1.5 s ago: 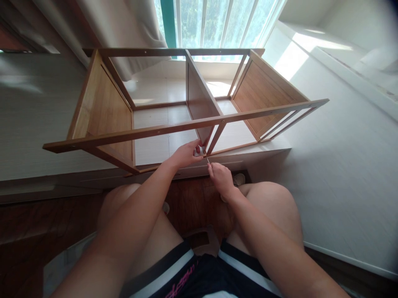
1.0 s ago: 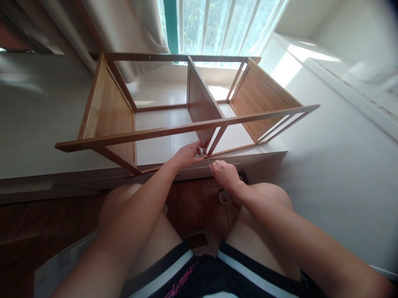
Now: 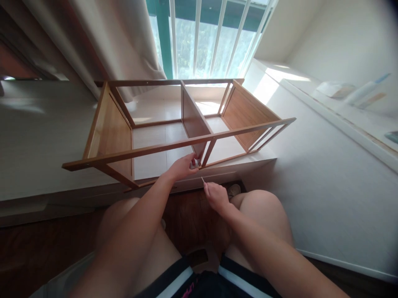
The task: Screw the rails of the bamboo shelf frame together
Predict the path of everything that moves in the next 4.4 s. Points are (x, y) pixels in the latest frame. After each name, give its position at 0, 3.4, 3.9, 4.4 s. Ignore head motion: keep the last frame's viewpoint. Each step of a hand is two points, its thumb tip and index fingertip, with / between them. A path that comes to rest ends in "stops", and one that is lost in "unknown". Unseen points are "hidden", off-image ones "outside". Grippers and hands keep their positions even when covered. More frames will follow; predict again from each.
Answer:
bamboo shelf frame: (193, 127) (166, 117) stops
right hand: (205, 184)/(207, 191) (375, 91)/(373, 94) (278, 139)/(271, 137) (263, 136)/(259, 133)

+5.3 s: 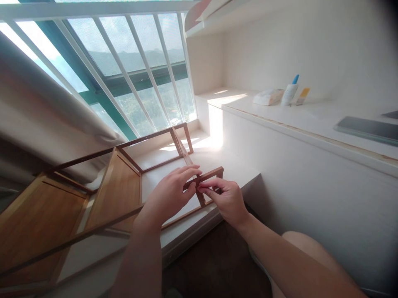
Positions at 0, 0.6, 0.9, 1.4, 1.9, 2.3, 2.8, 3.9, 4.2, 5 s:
small dark screw: (199, 187) (200, 186) (205, 194) (212, 210) (209, 209) (209, 211) (213, 210) stops
left hand: (196, 183)/(205, 176) (196, 183)/(205, 175) (197, 183)/(203, 174) (201, 216)/(201, 219) (198, 211)/(202, 209) (199, 212)/(202, 210) (203, 215)/(207, 213) (208, 214)/(208, 212) (216, 203)/(206, 203) (211, 196)/(206, 201)
right hand: (202, 190)/(200, 187) (203, 189)/(203, 189) (208, 196)/(210, 195) (214, 212)/(212, 213) (210, 211)/(209, 213) (212, 213)/(212, 216) (216, 213)/(214, 214) (215, 210)/(215, 212) (216, 209)/(215, 213) (213, 208)/(215, 210)

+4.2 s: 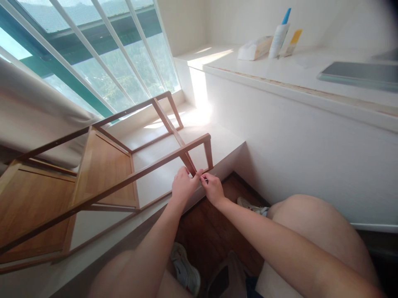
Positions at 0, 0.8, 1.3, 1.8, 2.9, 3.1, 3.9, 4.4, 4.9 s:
bamboo shelf frame: (106, 171) (114, 169) (117, 169) (115, 170) stops

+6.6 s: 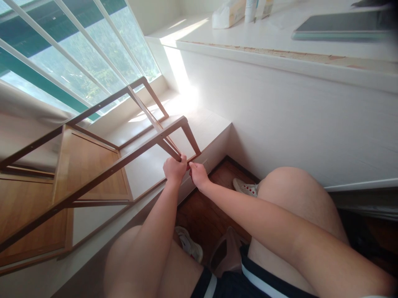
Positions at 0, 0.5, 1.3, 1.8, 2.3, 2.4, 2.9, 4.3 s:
bamboo shelf frame: (93, 169) (93, 169) (94, 168) (93, 167) (93, 168) (92, 168) (94, 170) (89, 179)
left hand: (182, 155)/(182, 161) (183, 156)/(183, 162) (184, 157)/(183, 163) (184, 157)/(183, 162) (184, 156)/(183, 163) (184, 156)/(183, 163) (190, 161)/(183, 166) (208, 228)/(210, 222)
right hand: (191, 162)/(187, 169) (190, 165)/(189, 170) (191, 166)/(187, 171) (190, 166)/(188, 170) (191, 164)/(188, 169) (190, 165)/(188, 169) (198, 177)/(199, 178) (208, 216)/(212, 214)

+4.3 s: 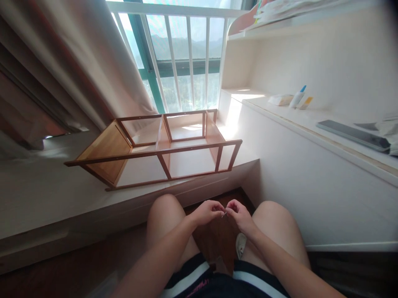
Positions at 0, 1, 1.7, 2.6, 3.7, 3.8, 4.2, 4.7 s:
small screwdriver: (226, 211) (218, 186) (222, 178) stops
left hand: (225, 216)/(225, 215) (213, 182)/(213, 181) (209, 167)/(209, 163) stops
right hand: (226, 209)/(228, 211) (221, 189)/(221, 196) (223, 180)/(222, 187) stops

